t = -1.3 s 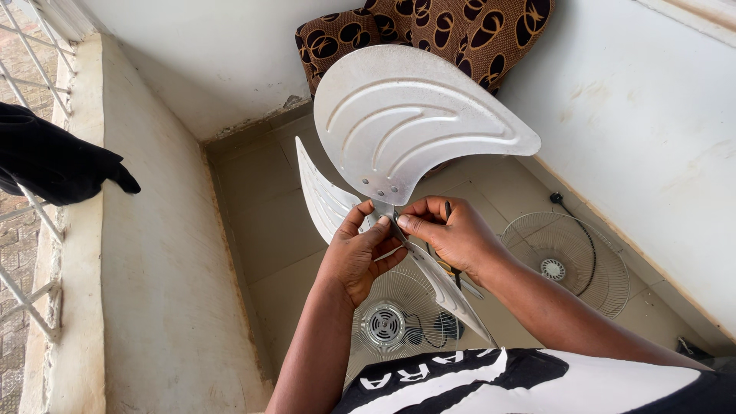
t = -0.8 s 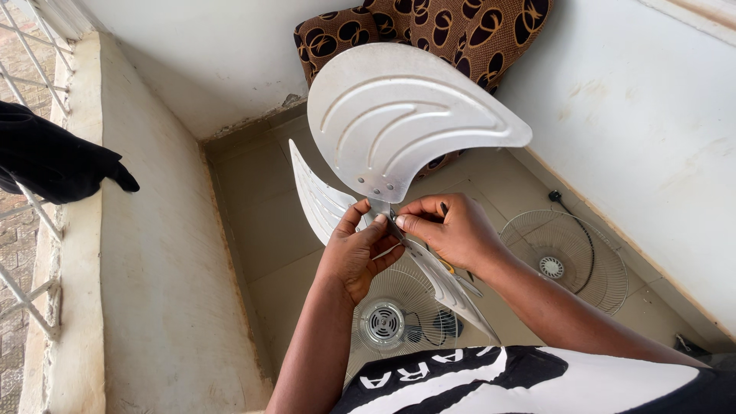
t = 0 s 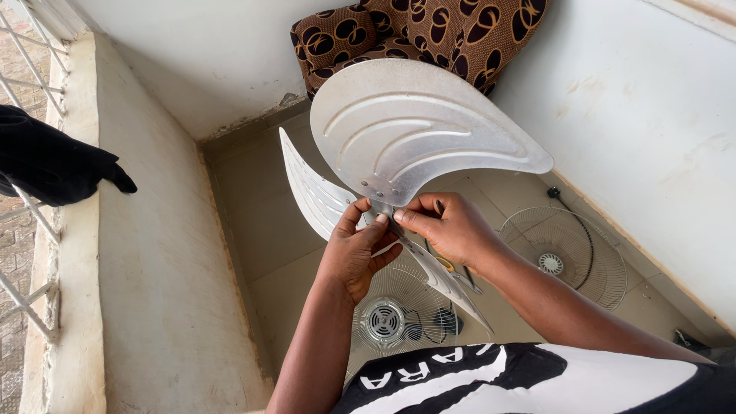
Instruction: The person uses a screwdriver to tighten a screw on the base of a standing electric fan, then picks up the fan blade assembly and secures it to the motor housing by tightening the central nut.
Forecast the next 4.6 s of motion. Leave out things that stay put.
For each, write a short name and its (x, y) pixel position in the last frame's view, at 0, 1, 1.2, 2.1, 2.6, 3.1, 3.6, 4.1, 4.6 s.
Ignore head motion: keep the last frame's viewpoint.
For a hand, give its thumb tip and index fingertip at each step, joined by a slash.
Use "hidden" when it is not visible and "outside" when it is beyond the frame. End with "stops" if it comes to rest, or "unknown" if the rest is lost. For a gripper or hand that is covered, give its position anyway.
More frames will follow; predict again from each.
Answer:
silver three-blade fan assembly: (389, 178) (391, 174) (392, 172) (387, 173) (384, 178) (380, 186) (375, 189) (354, 189) (350, 191)
black screwdriver and yellow-handled pliers: (453, 262) (456, 258) (457, 258) (455, 263) (448, 265) (450, 267) (444, 267) (438, 264) (440, 263)
left hand: (383, 217)/(376, 204) (386, 214)/(383, 202) (387, 213)/(384, 203) (387, 220)/(383, 208) (382, 224)/(375, 211) (380, 229)/(375, 218) (375, 233)/(374, 220) (373, 229)/(373, 214) (384, 238)/(373, 211)
right hand: (400, 219)/(402, 222) (402, 216)/(406, 222) (399, 214)/(401, 219) (402, 218)/(399, 216) (395, 227)/(401, 224) (392, 230)/(392, 228) (389, 234)/(388, 232) (383, 227)/(385, 230) (382, 228)/(384, 228)

